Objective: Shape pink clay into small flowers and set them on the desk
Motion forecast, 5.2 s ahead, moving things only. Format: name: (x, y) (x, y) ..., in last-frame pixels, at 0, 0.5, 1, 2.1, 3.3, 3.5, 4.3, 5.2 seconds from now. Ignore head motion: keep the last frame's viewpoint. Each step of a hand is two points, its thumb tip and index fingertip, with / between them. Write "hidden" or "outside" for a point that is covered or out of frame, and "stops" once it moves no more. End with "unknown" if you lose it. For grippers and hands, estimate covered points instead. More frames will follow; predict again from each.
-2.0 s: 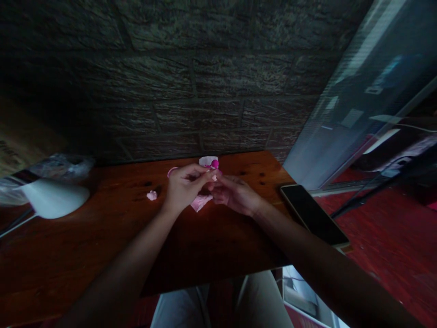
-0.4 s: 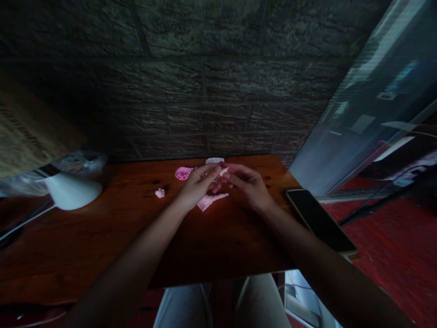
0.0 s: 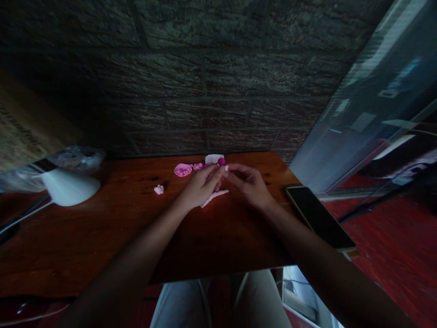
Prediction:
pink clay petal: (225, 169) (219, 170) (216, 167) (215, 165) (217, 163) (217, 163) (212, 169) (211, 171)
left hand: (225, 169)/(223, 182) (220, 165)/(215, 182) (216, 161)/(211, 180) (214, 161)/(210, 176) (218, 167)/(219, 172) (220, 168)/(221, 175) (212, 164)/(211, 176) (212, 163)/(207, 177)
right hand: (222, 174)/(220, 173) (238, 180)/(234, 176) (283, 177)/(280, 175) (211, 167)/(210, 173) (215, 163)/(216, 168) (216, 162)/(216, 168) (210, 172)/(209, 175) (208, 174)/(210, 178)

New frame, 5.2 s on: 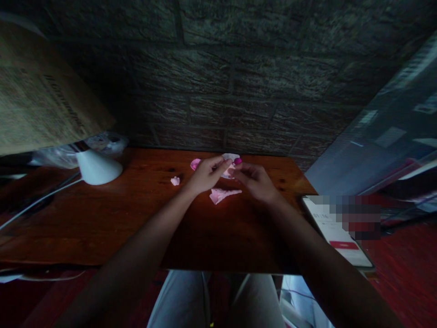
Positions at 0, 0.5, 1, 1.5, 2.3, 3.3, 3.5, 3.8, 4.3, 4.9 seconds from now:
pink clay petal: (230, 168) (236, 165) (237, 166) (235, 166) (236, 165) (234, 162) (232, 166) (230, 167) (233, 158) (237, 161)
left hand: (233, 161)/(225, 174) (235, 165)/(229, 175) (238, 165)/(230, 176) (236, 165)/(228, 175) (238, 171)/(236, 178) (236, 165)/(233, 174) (234, 161)/(228, 172) (230, 162)/(222, 172) (234, 164)/(228, 173) (236, 165)/(232, 172)
right hand: (229, 171)/(228, 175) (237, 161)/(233, 165) (239, 160)/(236, 166) (238, 161)/(233, 161) (234, 162)/(232, 168) (237, 162)/(234, 167) (236, 163)/(233, 170) (234, 163)/(232, 171) (236, 160)/(234, 166) (236, 161)/(235, 166)

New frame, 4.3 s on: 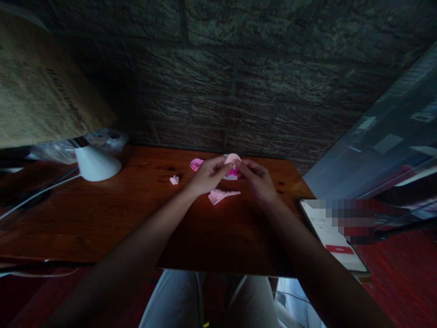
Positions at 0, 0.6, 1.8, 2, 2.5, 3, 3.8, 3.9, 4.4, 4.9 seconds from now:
pink clay petal: (233, 159) (236, 162) (233, 165) (234, 163) (232, 164) (234, 161) (229, 168) (230, 167) (234, 164) (239, 163)
left hand: (234, 166)/(227, 174) (236, 166)/(231, 173) (235, 164)/(226, 173) (236, 164)/(232, 173) (236, 162)/(225, 176) (235, 163)/(222, 173) (233, 160)/(225, 171) (234, 159)/(227, 171) (237, 166)/(227, 178) (217, 208)/(225, 185)

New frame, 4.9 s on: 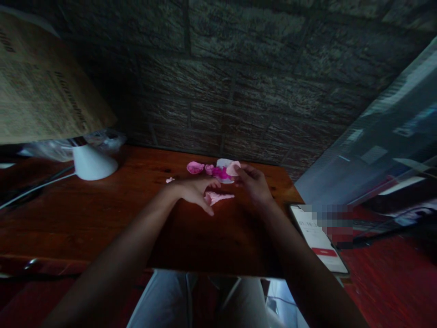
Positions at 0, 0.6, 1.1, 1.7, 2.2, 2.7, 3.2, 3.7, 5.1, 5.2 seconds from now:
pink clay rose with stem: (217, 198) (221, 172) (222, 166) (224, 165) (224, 164) (225, 165) (223, 164) (226, 163) stops
left hand: (212, 211)/(220, 189) (219, 178)/(223, 165) (224, 174)/(223, 157) (227, 176)/(228, 162) (227, 173)/(227, 159) (227, 174)/(226, 165) (227, 172)/(227, 162) (231, 173)/(227, 165) stops
right hand: (233, 167)/(232, 168) (234, 168)/(235, 166) (233, 167)/(235, 165) (231, 169)/(230, 168) (237, 166)/(241, 163) (234, 168)/(236, 165) (237, 166)/(237, 163) (234, 167)/(235, 167) stops

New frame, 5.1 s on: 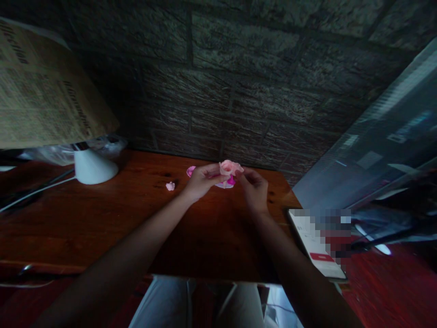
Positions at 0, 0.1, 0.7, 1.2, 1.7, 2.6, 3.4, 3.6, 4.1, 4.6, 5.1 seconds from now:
left hand: (232, 179)/(231, 172) (231, 178)/(230, 171) (231, 177)/(230, 170) (232, 177)/(231, 171) (232, 177)/(231, 171) (231, 176)/(229, 173) (227, 173)/(228, 168) (226, 172)/(226, 167) (222, 169)/(223, 163) (226, 172)/(221, 167) (230, 180)/(218, 169)
right hand: (236, 171)/(235, 171) (235, 171)/(234, 171) (231, 173)/(231, 171) (235, 171)/(233, 169) (234, 172)/(232, 170) (230, 174)/(231, 173) (229, 176)/(231, 175) (228, 175)/(230, 174) (227, 178)/(223, 172) (229, 175)/(229, 168) (221, 178)/(223, 173)

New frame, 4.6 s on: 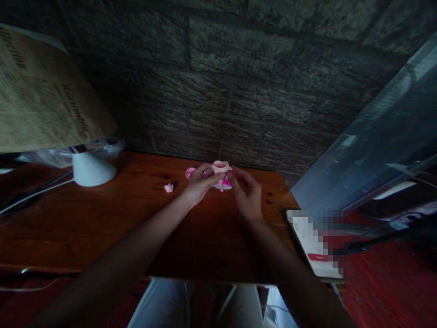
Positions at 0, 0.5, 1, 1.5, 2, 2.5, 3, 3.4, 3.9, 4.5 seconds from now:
pink clay rose with stem: (221, 169) (223, 171) (227, 171) (230, 171) (230, 170) (228, 171) (227, 171) (229, 171) (227, 174) (225, 175)
left hand: (224, 174)/(219, 169) (228, 181)/(216, 171) (225, 181)/(227, 174) (227, 180)/(227, 168) (226, 180)/(225, 166) (226, 181)/(226, 165) (224, 180)/(223, 168) (224, 180)/(225, 166) (225, 181)/(225, 170) (189, 181)/(188, 176)

